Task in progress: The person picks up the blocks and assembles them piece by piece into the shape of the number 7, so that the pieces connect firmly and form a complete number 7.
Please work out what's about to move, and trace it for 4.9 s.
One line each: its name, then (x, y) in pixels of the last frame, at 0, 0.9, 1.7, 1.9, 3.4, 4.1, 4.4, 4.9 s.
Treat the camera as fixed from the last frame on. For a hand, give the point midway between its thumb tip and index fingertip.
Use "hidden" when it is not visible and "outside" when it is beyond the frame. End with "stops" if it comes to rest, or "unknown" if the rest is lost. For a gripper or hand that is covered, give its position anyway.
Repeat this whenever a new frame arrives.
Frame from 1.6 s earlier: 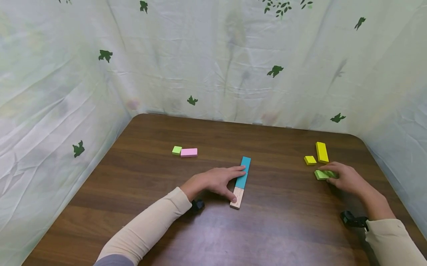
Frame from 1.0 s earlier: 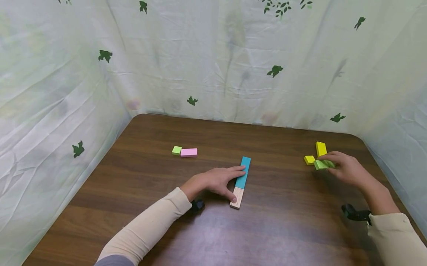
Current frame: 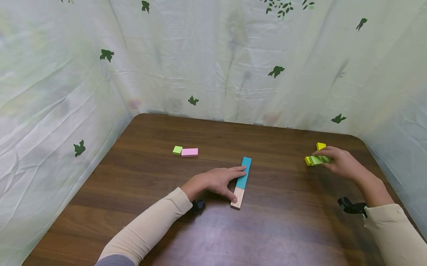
green rectangular block: (320, 160) (324, 172) stops
long yellow block: (321, 146) (321, 146) (321, 146) (321, 146) (322, 152) (320, 151) (318, 149) (309, 144)
right hand: (311, 161) (315, 173) (320, 167) (322, 161) (317, 152) (315, 152) (313, 150) (304, 145)

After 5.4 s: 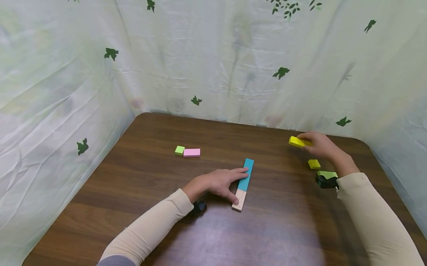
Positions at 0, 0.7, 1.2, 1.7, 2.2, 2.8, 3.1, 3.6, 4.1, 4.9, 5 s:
long yellow block: (299, 143) (272, 148) (260, 150) (256, 152) (254, 153) (253, 154) (253, 156) (252, 160) (252, 162) (253, 162) (253, 158)
natural wood block: (239, 200) (239, 200) (239, 200) (239, 200) (239, 200) (239, 202) (238, 203) (238, 211) stops
right hand: (293, 143) (266, 147) (254, 149) (252, 149) (250, 150) (248, 151) (247, 153) (245, 157) (245, 159) (247, 159) (250, 158)

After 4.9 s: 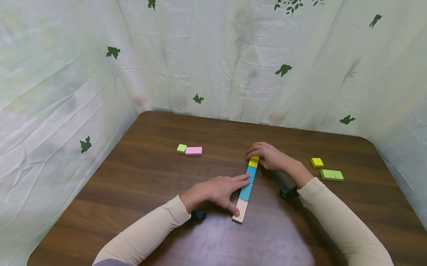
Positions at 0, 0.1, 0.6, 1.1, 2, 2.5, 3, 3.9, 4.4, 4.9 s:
small yellow square block: (317, 163) (317, 163) (317, 163) (317, 163) (316, 161) (313, 159) (301, 153) (267, 138) (260, 140) (259, 141)
right hand: (249, 157) (252, 157) (301, 158) (310, 161) (308, 162) (305, 159) (294, 152) (261, 138) (253, 139) (253, 141)

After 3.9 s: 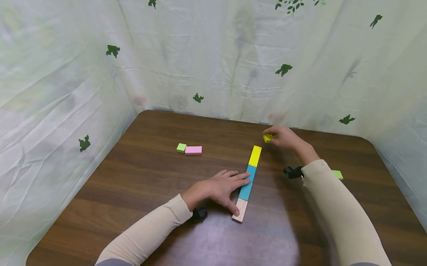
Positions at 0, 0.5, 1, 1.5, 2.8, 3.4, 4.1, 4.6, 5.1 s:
small yellow square block: (268, 137) (260, 139) (260, 141) stops
right hand: (261, 137) (253, 138) (253, 141) (253, 141) (251, 141) (251, 141) (261, 140) (296, 154) (326, 171)

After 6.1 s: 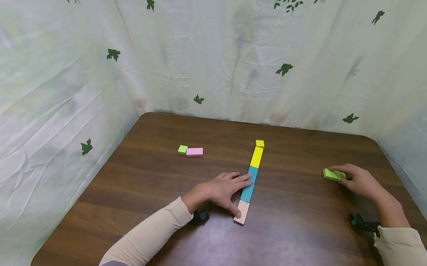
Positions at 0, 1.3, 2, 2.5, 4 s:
green rectangular block: (334, 174) (297, 150) (250, 140) (244, 138) (245, 141)
right hand: (327, 175) (290, 150) (244, 140) (238, 138) (242, 140)

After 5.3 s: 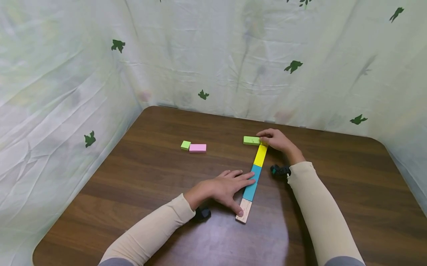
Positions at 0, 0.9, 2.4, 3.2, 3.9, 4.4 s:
right hand: (253, 137) (250, 138) (253, 139) (252, 137) (262, 141) (253, 141)

